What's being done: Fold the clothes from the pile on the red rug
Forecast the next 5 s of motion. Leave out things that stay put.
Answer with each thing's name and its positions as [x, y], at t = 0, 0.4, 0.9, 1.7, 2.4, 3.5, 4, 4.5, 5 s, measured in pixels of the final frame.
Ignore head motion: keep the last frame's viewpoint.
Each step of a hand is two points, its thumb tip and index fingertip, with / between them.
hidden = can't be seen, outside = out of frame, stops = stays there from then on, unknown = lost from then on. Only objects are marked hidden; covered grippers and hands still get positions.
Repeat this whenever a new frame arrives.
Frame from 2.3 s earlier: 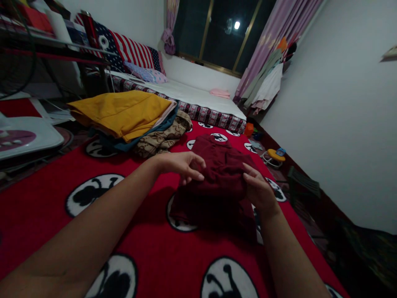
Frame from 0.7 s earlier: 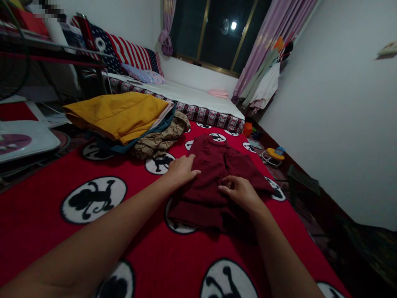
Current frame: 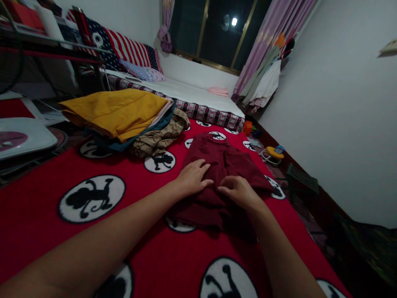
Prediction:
maroon sweatshirt: [216, 180] [220, 181] [221, 182] [226, 184] [217, 185] [217, 182] [221, 182] [218, 182] [213, 183]
left hand: [211, 181]/[209, 167] [216, 189]/[218, 177] [211, 195]/[224, 181] [221, 212]/[226, 210] [206, 181]/[208, 169] [210, 185]/[210, 169] [209, 184]/[210, 170] [209, 184]/[210, 170] [204, 168]/[205, 171]
right hand: [219, 186]/[219, 188] [232, 186]/[241, 195] [228, 213]/[231, 202] unknown

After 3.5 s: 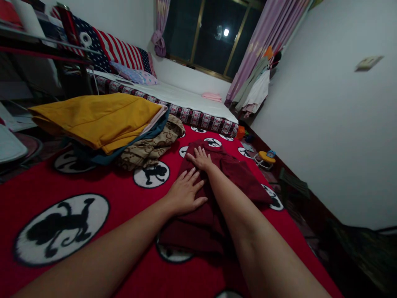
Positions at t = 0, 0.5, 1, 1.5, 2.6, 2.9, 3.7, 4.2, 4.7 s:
maroon sweatshirt: [214, 195] [219, 196] [215, 193] [212, 200] [209, 196] [207, 195] [213, 199] [209, 187] [205, 203]
left hand: [207, 199]/[206, 181] [207, 198]/[207, 181] [207, 198]/[207, 182] [201, 182]/[202, 184] [184, 168]/[188, 164] [175, 164]/[178, 156] [219, 197]/[220, 199] [223, 218]/[220, 215] [213, 175]/[219, 172]
right hand: [188, 155]/[193, 149] [248, 185]/[243, 178] [277, 186]/[268, 180] [225, 183]/[219, 178] [247, 239]/[241, 236] [236, 249]/[229, 242] [235, 189]/[241, 178] [219, 165]/[210, 164] [219, 184]/[215, 181]

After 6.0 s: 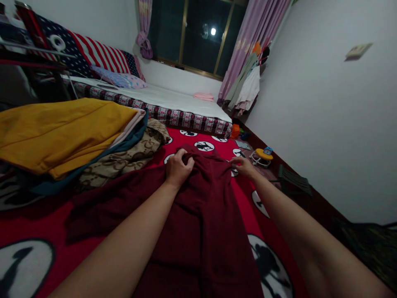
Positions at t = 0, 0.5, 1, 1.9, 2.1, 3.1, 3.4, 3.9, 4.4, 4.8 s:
maroon sweatshirt: [197, 209] [196, 209] [194, 218] [203, 214] [189, 216] [201, 217] [205, 217] [202, 219] [200, 222] [205, 222]
left hand: [190, 158]/[189, 158] [182, 158]/[182, 155] [178, 158]/[178, 154] [202, 225]/[206, 201] [177, 216]/[179, 213] unknown
right hand: [232, 165]/[228, 164] [224, 161]/[225, 161] [205, 175]/[209, 165] [211, 206]/[209, 193] [195, 203]/[197, 184] [253, 191]/[226, 184] [237, 194]/[222, 188] [213, 176]/[213, 174] [224, 167]/[221, 171] [214, 160]/[216, 156]

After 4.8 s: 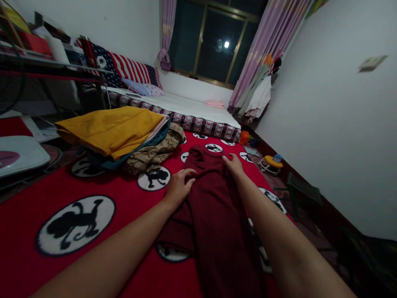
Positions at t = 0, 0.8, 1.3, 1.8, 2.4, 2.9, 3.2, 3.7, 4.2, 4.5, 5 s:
maroon sweatshirt: [212, 207] [211, 209] [213, 202] [211, 201] [213, 199] [213, 199] [214, 198] [214, 204] stops
left hand: [194, 180]/[198, 175] [195, 184]/[203, 184] [203, 183]/[209, 186] [207, 205]/[210, 189] [214, 206]/[219, 190] [211, 204]/[216, 189] [212, 200]/[211, 182] stops
right hand: [222, 159]/[224, 156] [252, 221]/[237, 210] [250, 232]/[240, 232] [235, 199]/[235, 190] [220, 201]/[219, 185] [222, 199]/[223, 186] [229, 177]/[227, 182] [226, 163]/[224, 161] [227, 160]/[223, 156] [221, 161]/[218, 160] [227, 160]/[225, 157]

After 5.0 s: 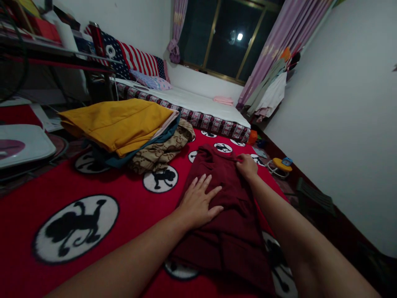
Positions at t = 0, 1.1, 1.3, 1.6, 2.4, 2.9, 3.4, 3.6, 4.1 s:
maroon sweatshirt: [223, 211] [218, 210] [219, 208] [223, 207] [220, 224] [218, 213] [220, 215] [219, 216] [216, 232]
left hand: [223, 208]/[222, 187] [179, 215]/[194, 218] [161, 243]/[196, 233] [180, 221]/[193, 226] [189, 175]/[192, 174] [193, 153]/[197, 153] [204, 153]/[208, 154] [209, 178]/[216, 174] [181, 197]/[195, 188]
right hand: [238, 163]/[236, 159] [255, 260]/[241, 237] [253, 262]/[237, 239] [252, 255]/[236, 236] [181, 237]/[179, 203] [181, 238]/[178, 210] [181, 238]/[178, 209] [181, 237]/[178, 209] [214, 227]/[206, 218]

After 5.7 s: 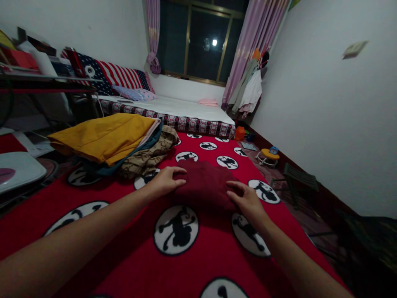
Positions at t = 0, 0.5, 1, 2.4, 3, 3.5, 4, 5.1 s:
maroon sweatshirt: [205, 185] [207, 195] [207, 191] [210, 177] [210, 173] stops
left hand: [185, 184]/[188, 176] [189, 172]/[195, 164] [207, 185]/[208, 176] [177, 193]/[186, 197] [210, 191]/[209, 175] stops
right hand: [227, 194]/[225, 186] [234, 186]/[231, 180] [205, 182]/[205, 172] [243, 199]/[236, 195] [214, 187]/[216, 175] stops

